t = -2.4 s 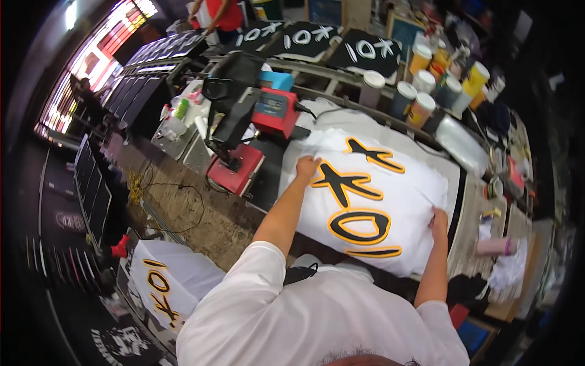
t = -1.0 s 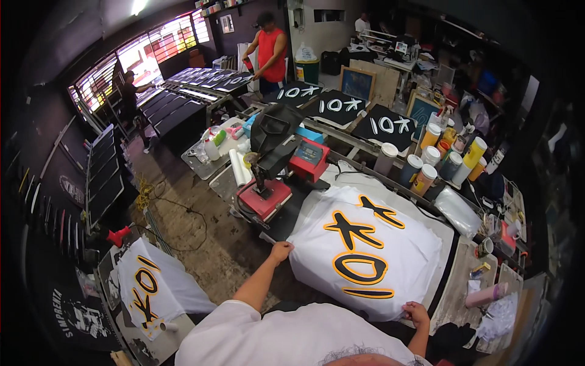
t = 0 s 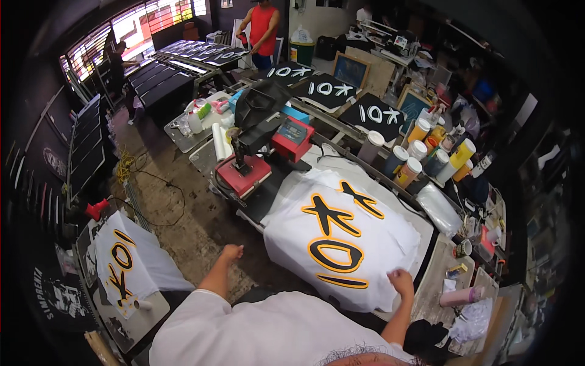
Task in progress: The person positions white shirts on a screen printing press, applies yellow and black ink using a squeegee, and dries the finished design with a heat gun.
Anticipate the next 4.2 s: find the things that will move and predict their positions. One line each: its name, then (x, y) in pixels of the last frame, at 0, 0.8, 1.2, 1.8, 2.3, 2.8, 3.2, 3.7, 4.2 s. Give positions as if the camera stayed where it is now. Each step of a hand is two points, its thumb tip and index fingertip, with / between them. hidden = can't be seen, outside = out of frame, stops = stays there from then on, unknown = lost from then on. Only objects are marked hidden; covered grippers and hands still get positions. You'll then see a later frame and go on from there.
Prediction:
red and black heat gun: (94, 210) (94, 210) (94, 210) (94, 210) (94, 210) (94, 210) (92, 225) (106, 118) (140, 124)
left hand: (242, 242)/(242, 248) (144, 248)/(147, 251) (129, 289)/(138, 302) (131, 296)/(137, 303) (106, 247)/(111, 248) (97, 212)/(103, 216) (102, 218)/(104, 221) (113, 132)/(117, 129) (123, 127)/(126, 128)
right hand: (387, 274)/(391, 275) (304, 228)/(318, 211) (253, 249)/(258, 243) (201, 234)/(204, 230) (201, 221)/(204, 221) (138, 181)/(141, 187) (122, 165)/(124, 170) (111, 128)/(113, 132) (147, 133)/(151, 131)

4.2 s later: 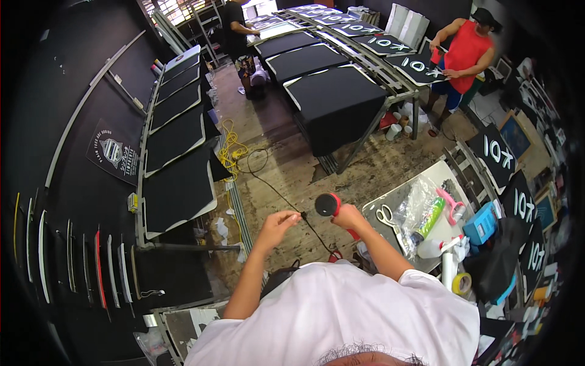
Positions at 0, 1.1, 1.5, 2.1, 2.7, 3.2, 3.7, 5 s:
red and black heat gun: (329, 206) (252, 106) (204, 66) (215, 36) (208, 32) (209, 32) (207, 25) (219, 35)
left hand: (295, 212)/(299, 211) (266, 158)/(271, 161) (226, 101)/(231, 102) (226, 80)/(230, 83) (213, 72)/(216, 75) (209, 58)/(211, 60) (213, 49)/(214, 50) (224, 46)/(228, 46)
right hand: (334, 216)/(339, 209) (274, 132)/(272, 121) (223, 88)/(226, 81) (223, 55)/(224, 53) (217, 46)/(219, 46) (216, 43)/(218, 43) (212, 36)/(214, 35) (217, 44)/(219, 41)

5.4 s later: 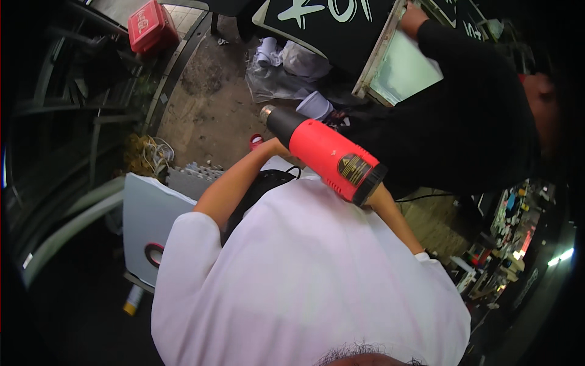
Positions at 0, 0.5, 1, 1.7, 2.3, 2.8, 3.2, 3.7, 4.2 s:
red and black heat gun: (327, 154) (270, 64) (253, 31) (200, 10) outside outside outside outside outside
left hand: (298, 149)/(306, 134) (198, 126)/(201, 127) (171, 133)/(175, 134) (138, 97)/(143, 99) (112, 33)/(118, 34) (110, 45)/(112, 53) (128, 12)/(131, 20) outside outside
right hand: (335, 183)/(336, 157) (256, 92)/(268, 84) (246, 53)/(251, 41) (199, 22)/(200, 10) outside outside outside outside outside

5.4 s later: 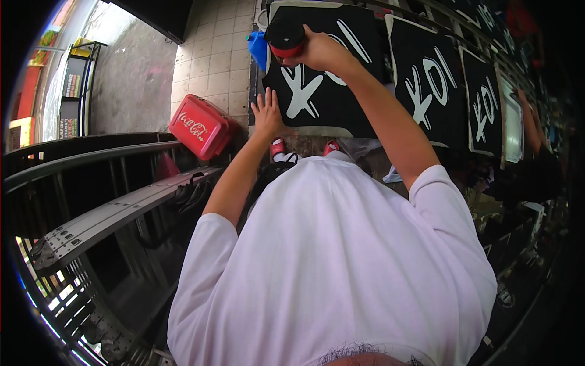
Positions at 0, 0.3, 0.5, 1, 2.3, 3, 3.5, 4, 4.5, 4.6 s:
red and black heat gun: (285, 39) (289, 35) (288, 33) (301, 54) (322, 89) (309, 67) (294, 42) (299, 23) (301, 18) (304, 20)
left hand: (292, 131)/(271, 87) (292, 116)/(263, 76) (288, 116)/(262, 72) (278, 122)/(259, 76) (275, 114)/(273, 84) (284, 121)/(275, 84) (289, 120)/(275, 85) (290, 117)/(274, 87) (287, 113)/(276, 81) (286, 113)/(275, 81)
right hand: (284, 61)/(300, 32) (285, 58)/(303, 31) (284, 56)/(302, 30) (295, 72)/(305, 46) (318, 115)/(328, 79) (302, 87)/(317, 65) (287, 63)/(303, 37) (289, 42)/(307, 22) (292, 34)/(311, 15) (293, 37)/(311, 19)

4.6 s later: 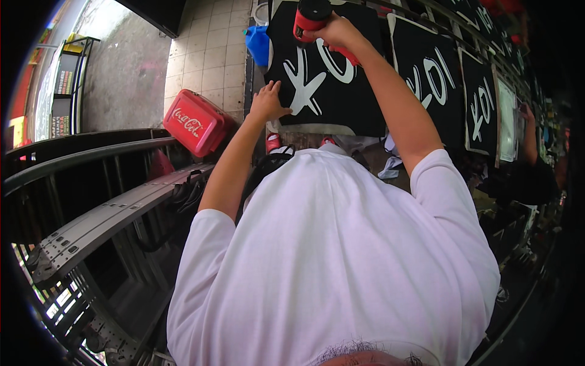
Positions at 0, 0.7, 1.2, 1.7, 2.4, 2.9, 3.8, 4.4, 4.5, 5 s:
red and black heat gun: (313, 17) (318, 46) (309, 85) (322, 80) (340, 87) (322, 84) (337, 62) (335, 47) (338, 49) (339, 59)
left hand: (289, 110)/(278, 78) (284, 109)/(274, 74) (272, 97)/(273, 75) (285, 101)/(291, 85) unknown
right hand: (301, 34)/(320, 17) (311, 67)/(326, 47) (308, 110)/(318, 83) (320, 104)/(329, 81) (337, 110)/(346, 84) (316, 110)/(325, 82) (328, 80)/(349, 49) (333, 65)/(350, 33) (334, 68)/(348, 40) (340, 76)/(345, 53)

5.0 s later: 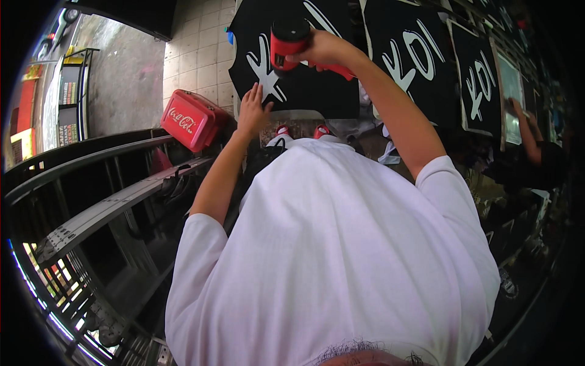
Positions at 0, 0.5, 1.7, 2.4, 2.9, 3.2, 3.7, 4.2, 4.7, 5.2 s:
red and black heat gun: (289, 41) (281, 68) (276, 41) (282, 30) (288, 28) (304, 25) (327, 30) (284, 46) (274, 46) (278, 43)
left hand: (271, 101)/(261, 81) (256, 94)/(256, 88) (252, 92)/(248, 80) (254, 84)/(237, 70) (275, 87)/(262, 67) (291, 96)/(273, 74) (290, 95)/(274, 73) (272, 93)/(261, 73) (264, 96)/(253, 79) (256, 90)/(251, 76)
right hand: (288, 58)/(298, 35) (286, 90)/(289, 65) (279, 59)/(283, 27) (283, 50)/(294, 18) (289, 45)/(300, 14) (300, 44)/(312, 18) (320, 49)/(333, 20) (282, 67)/(293, 36) (274, 68)/(285, 36) (276, 63)/(286, 36)

